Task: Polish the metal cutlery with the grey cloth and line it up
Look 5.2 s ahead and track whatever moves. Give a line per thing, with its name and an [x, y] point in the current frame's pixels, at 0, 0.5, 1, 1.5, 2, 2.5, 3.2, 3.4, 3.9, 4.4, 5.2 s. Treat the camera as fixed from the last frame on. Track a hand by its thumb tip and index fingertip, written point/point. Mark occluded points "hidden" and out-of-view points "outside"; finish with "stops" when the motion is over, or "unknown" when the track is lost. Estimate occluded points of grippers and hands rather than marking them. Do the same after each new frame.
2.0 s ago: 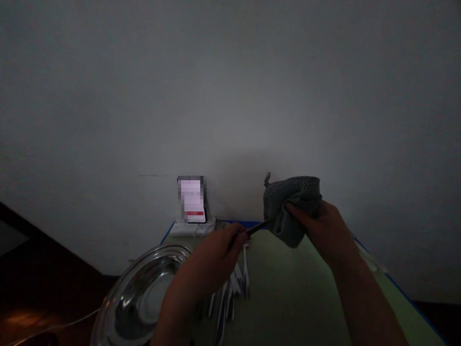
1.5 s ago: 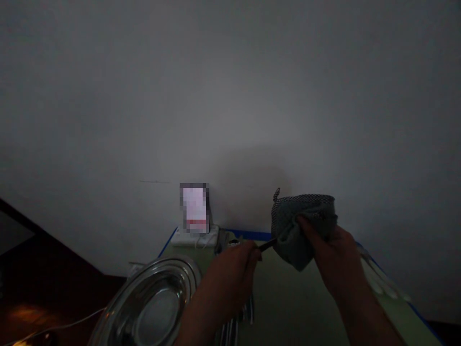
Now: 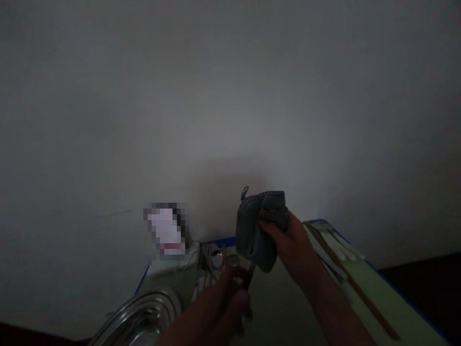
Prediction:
grey cloth: [259, 226] [271, 227] [264, 238] [260, 227] [269, 224] [276, 233] [274, 236] [286, 245] [256, 226] [278, 230] [284, 230]
metal spoon: [251, 269] [255, 257] [246, 251] [242, 250] [241, 254] [252, 261] [252, 263] [260, 270] [252, 259] [246, 249] [262, 262]
left hand: [237, 282]/[244, 275] [253, 268]/[262, 271] [227, 267]/[231, 261] [239, 266]/[242, 263] [231, 256]/[236, 256] [238, 271]/[243, 271] [239, 276]/[245, 272] [238, 286]/[244, 275] [235, 264]/[239, 279] [208, 274]/[213, 256] [238, 288]/[238, 307]
right hand: [259, 218]/[256, 213] [271, 206]/[267, 207] [258, 232]/[253, 228] [262, 221]/[257, 224] [272, 211]/[265, 209] [274, 219]/[269, 229] [270, 232]/[266, 230] [277, 233]/[273, 235] [263, 217]/[255, 216] [274, 226]/[268, 221] [276, 227]/[274, 216]

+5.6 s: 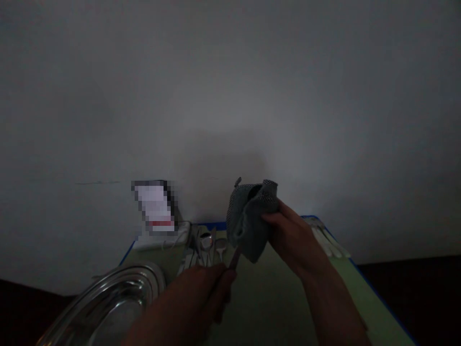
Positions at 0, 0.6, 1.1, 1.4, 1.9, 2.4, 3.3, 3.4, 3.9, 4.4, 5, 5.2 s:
grey cloth: [251, 216] [265, 207] [259, 210] [265, 204] [274, 203] [282, 203] [257, 213] [254, 214] [249, 217] [233, 242] [231, 254] [257, 261]
metal spoon: [237, 255] [245, 249] [248, 252] [246, 245] [250, 247] [253, 247] [230, 251] [232, 255] [238, 230] [207, 231] [215, 239] [225, 240]
left hand: [232, 274]/[235, 302] [232, 276]/[235, 294] [242, 273]/[242, 296] [233, 266]/[234, 282] [235, 272]/[234, 290] [234, 273]/[232, 291] [225, 259]/[231, 264] [227, 263]/[235, 267] [226, 271]/[233, 275] [199, 236]/[204, 223] [198, 250]/[210, 235] [187, 246]/[191, 240]
right hand: [262, 211]/[255, 196] [264, 200]/[265, 194] [262, 197]/[258, 196] [276, 191]/[260, 185] [278, 191]/[270, 184] [281, 194]/[278, 184] [266, 201]/[249, 197] [263, 201]/[245, 198] [255, 206]/[238, 206] [232, 240]/[223, 245] [240, 257]/[225, 256] [263, 263]/[243, 261]

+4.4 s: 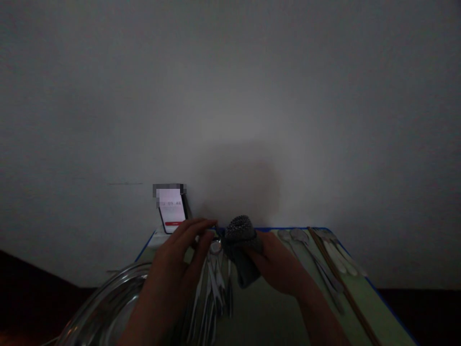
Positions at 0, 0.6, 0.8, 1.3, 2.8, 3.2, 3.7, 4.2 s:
grey cloth: [243, 246] [241, 258] [266, 267] [263, 279] [298, 280] [267, 285] [295, 277] [288, 308]
metal spoon: [220, 234] [227, 241] [236, 243] [234, 257] [249, 263] [234, 269] [248, 263] [244, 271]
left hand: [213, 237]/[217, 226] [212, 249]/[223, 236] [203, 244]/[206, 239] [225, 248]/[226, 261] [216, 270]/[223, 249] [229, 260]/[227, 268] [235, 244]/[229, 275] [254, 261]/[241, 296]
right hand: [242, 244]/[233, 248] [249, 262]/[235, 259] [272, 270]/[252, 265] [273, 281]/[261, 284] [304, 282]/[283, 279] [273, 288]/[256, 288] [301, 276]/[274, 269] [279, 304]/[277, 310]

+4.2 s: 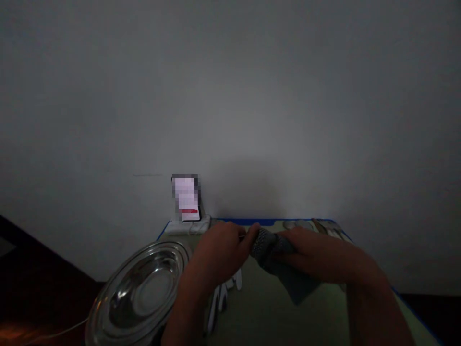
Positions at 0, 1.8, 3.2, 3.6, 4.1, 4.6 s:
grey cloth: [282, 260] [289, 292] [311, 288] [299, 291] [301, 296] [306, 263]
metal spoon: [249, 235] [264, 266] [276, 266] [264, 255] [258, 254] [251, 253]
left hand: [256, 226]/[246, 255] [246, 240]/[266, 244] [254, 245]/[260, 246] [272, 258]/[272, 258] [261, 253]/[264, 257] [258, 256]/[261, 262]
right hand: [276, 257]/[275, 264] [274, 281]/[266, 282] [299, 283]/[301, 294] [289, 284]/[290, 293] [287, 283]/[290, 294] [318, 259]/[309, 254]

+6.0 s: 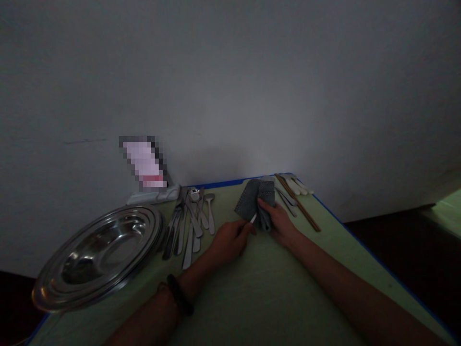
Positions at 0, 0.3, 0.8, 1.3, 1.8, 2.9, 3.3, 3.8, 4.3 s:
grey cloth: [256, 201] [262, 199] [257, 202] [265, 198] [268, 196] [262, 202] stops
metal spoon: [254, 219] [247, 209] [251, 226] [259, 227] [256, 223] [256, 228] stops
left hand: [253, 225]/[256, 235] [246, 216]/[250, 228] [254, 229]/[256, 240] [259, 240]/[250, 249] [253, 235]/[252, 233] [257, 243]/[251, 243] [257, 243]/[251, 244] [256, 243]/[251, 244] [256, 246]/[250, 249]
right hand: [258, 199]/[257, 197] [268, 195]/[266, 196] [256, 201]/[257, 197] [265, 197]/[265, 194] [267, 193]/[267, 193] [265, 194]/[260, 194] [264, 194]/[259, 194] [261, 197]/[259, 198] [262, 205]/[261, 202]

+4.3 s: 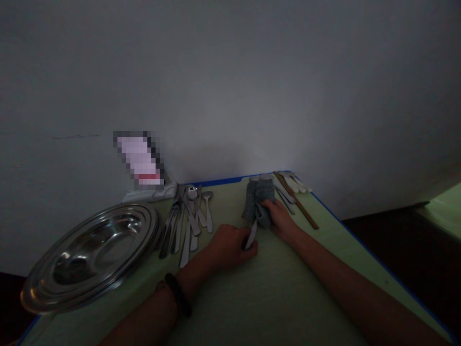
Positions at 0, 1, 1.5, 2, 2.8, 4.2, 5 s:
grey cloth: [259, 201] [259, 198] [252, 191] [252, 192] [253, 192] [240, 202] [244, 198]
metal spoon: [254, 227] [254, 224] [241, 217] [240, 220] [251, 219] [241, 204] [238, 223]
left hand: [255, 244]/[248, 247] [255, 239]/[250, 246] [241, 222]/[246, 232] [242, 222]/[246, 233] [256, 247]/[258, 242] [250, 225]/[250, 243] [245, 222]/[248, 232]
right hand: [260, 203]/[259, 200] [261, 193]/[254, 197] [249, 189]/[247, 187] unknown

